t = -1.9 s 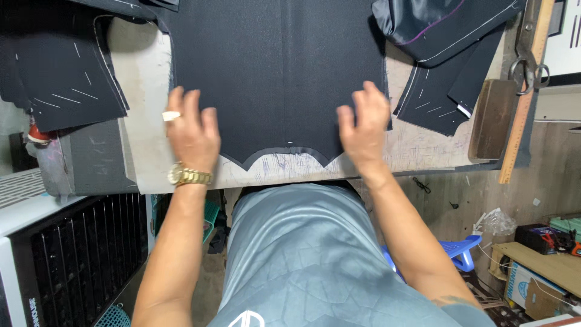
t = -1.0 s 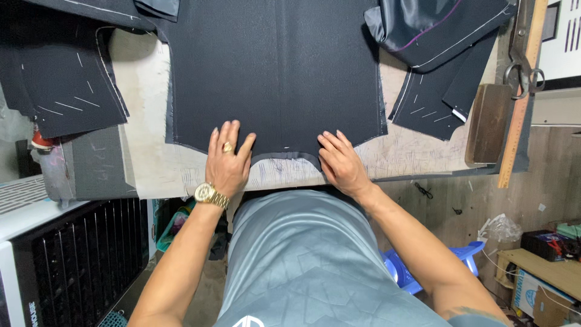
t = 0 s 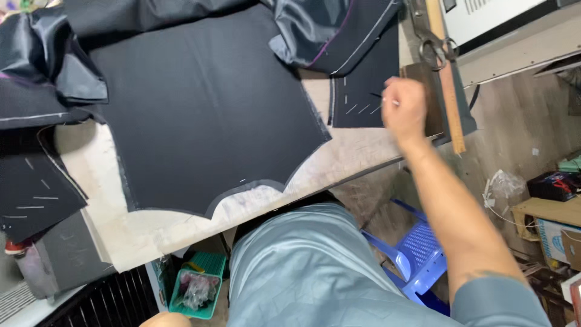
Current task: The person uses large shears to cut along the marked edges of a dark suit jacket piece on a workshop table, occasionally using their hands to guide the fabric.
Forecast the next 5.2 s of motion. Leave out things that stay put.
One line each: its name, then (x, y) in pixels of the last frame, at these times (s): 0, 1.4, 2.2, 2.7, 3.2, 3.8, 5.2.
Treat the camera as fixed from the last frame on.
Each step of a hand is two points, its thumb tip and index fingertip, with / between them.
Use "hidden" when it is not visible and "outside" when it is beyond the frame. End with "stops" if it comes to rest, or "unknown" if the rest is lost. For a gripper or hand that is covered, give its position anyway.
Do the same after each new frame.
large metal tailor's shears: (421, 20) (446, 45) (360, 176) (350, 172) (345, 174) (346, 173) (334, 154)
left hand: outside/(153, 321) (283, 203)/(290, 198) (310, 155)/(311, 154) (318, 138)/(322, 137) stops
right hand: (389, 94)/(388, 104) (441, 82)/(428, 91) (379, 211)/(368, 210) (358, 200)/(351, 201) (349, 203)/(347, 200) (348, 202)/(349, 200) (336, 182)/(335, 185)

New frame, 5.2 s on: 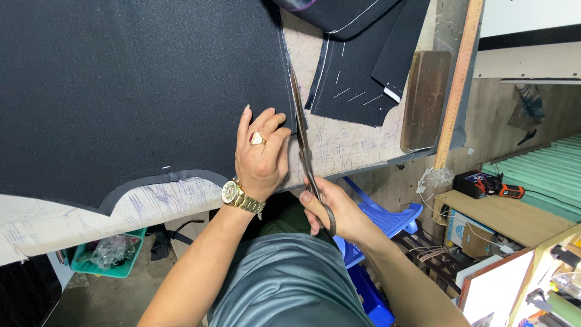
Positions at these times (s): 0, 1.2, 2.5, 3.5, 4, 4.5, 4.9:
large metal tailor's shears: (305, 156) (297, 125) (364, 200) (347, 199) (335, 194) (342, 200) (348, 205)
dark suit jacket piece: (145, 74) (145, 74) (145, 74) (145, 74) (131, 49) (131, 50) (136, 49)
left hand: (287, 133)/(290, 133) (284, 133)/(285, 134) (275, 61)/(270, 73) (285, 127)/(286, 123) (272, 123)/(275, 119) (264, 120)/(266, 112) (293, 134)/(286, 132)
right hand: (299, 193)/(296, 191) (282, 164)/(287, 161) (370, 236)/(360, 229) (361, 234)/(340, 230) (354, 235)/(327, 223) unknown

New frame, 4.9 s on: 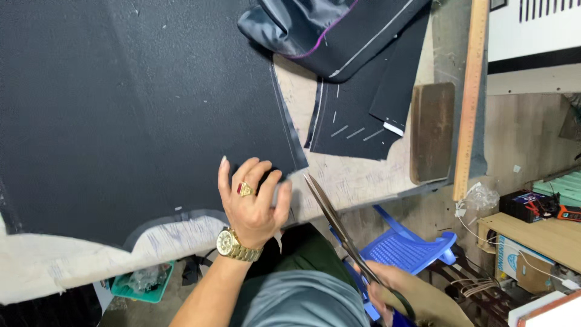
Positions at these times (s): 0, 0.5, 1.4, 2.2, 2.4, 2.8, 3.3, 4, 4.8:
large metal tailor's shears: (348, 243) (335, 247) (395, 145) (392, 129) stops
dark suit jacket piece: (147, 109) (140, 123) (140, 123) (140, 123) (137, 131) (131, 126) (137, 129) (146, 106) (148, 124)
left hand: (284, 176)/(279, 173) (283, 174)/(285, 165) (268, 217)/(273, 210) (237, 185)/(245, 177) (248, 180)/(251, 174) (255, 173)/(252, 171) (216, 116)/(223, 87) (220, 31)/(229, 14) (227, 162)/(233, 150)
right hand: (360, 282)/(350, 286) (352, 281)/(333, 269) (367, 178)/(382, 163) (318, 155)/(325, 139) (296, 131)/(305, 118) (287, 153)/(282, 144) (277, 198)/(270, 189) (274, 203)/(269, 194) (305, 177)/(299, 170)

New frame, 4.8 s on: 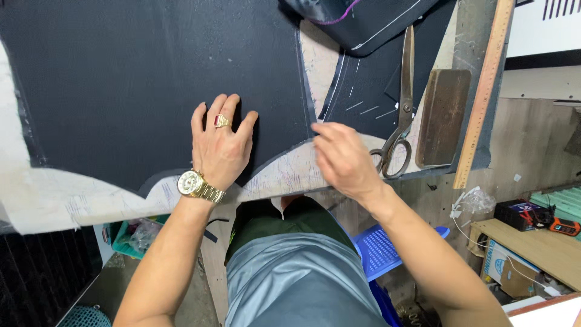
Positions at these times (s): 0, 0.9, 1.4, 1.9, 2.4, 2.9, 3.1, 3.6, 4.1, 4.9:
large metal tailor's shears: (405, 113) (405, 113) (405, 111) (395, 183) (339, 203) (331, 190) (329, 186) stops
left hand: (247, 126)/(254, 114) (89, 155)/(83, 149) (213, 140)/(219, 133) (276, 150)/(282, 148) (301, 145)/(300, 120) (307, 135)/(311, 136) stops
right hand: (318, 148)/(313, 141) (303, 169)/(303, 163) (379, 156)/(394, 138) (386, 212)/(393, 235) (347, 224)/(351, 253) (332, 227)/(328, 222) (327, 226)/(325, 216) (322, 223)/(325, 212) stops

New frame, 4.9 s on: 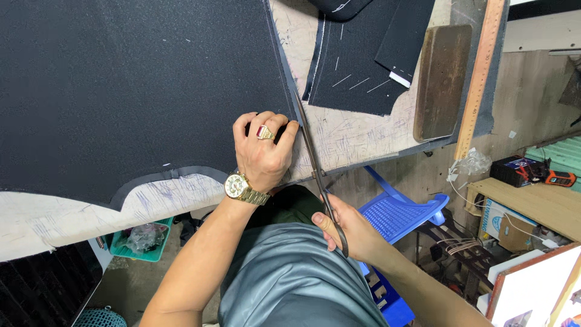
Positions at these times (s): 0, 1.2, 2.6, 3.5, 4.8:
large metal tailor's shears: (317, 174) (317, 174) (312, 155) (305, 141) (297, 119)
right hand: (315, 216)/(316, 203) (314, 216)/(317, 204) (310, 199)/(315, 185) (305, 187)/(309, 177) (298, 172)/(303, 162)

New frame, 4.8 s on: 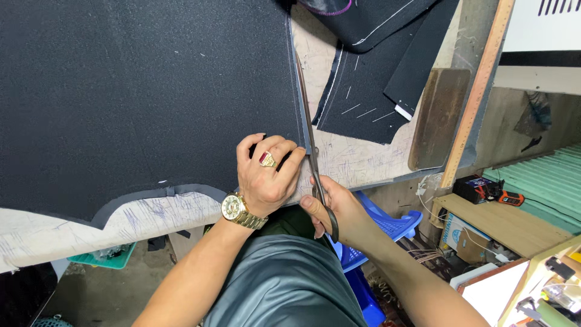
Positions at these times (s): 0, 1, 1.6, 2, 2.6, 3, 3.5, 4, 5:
large metal tailor's shears: (312, 151) (306, 136) (377, 190) (370, 187) (9, 319) outside outside outside outside
left hand: (300, 155)/(305, 151) (301, 158)/(303, 153) (306, 98)/(302, 107) (304, 252)/(301, 249) outside outside outside stops
right hand: (303, 198)/(305, 186) (295, 185)/(294, 182) (377, 244)/(355, 216) (346, 246)/(343, 222) outside outside outside outside outside

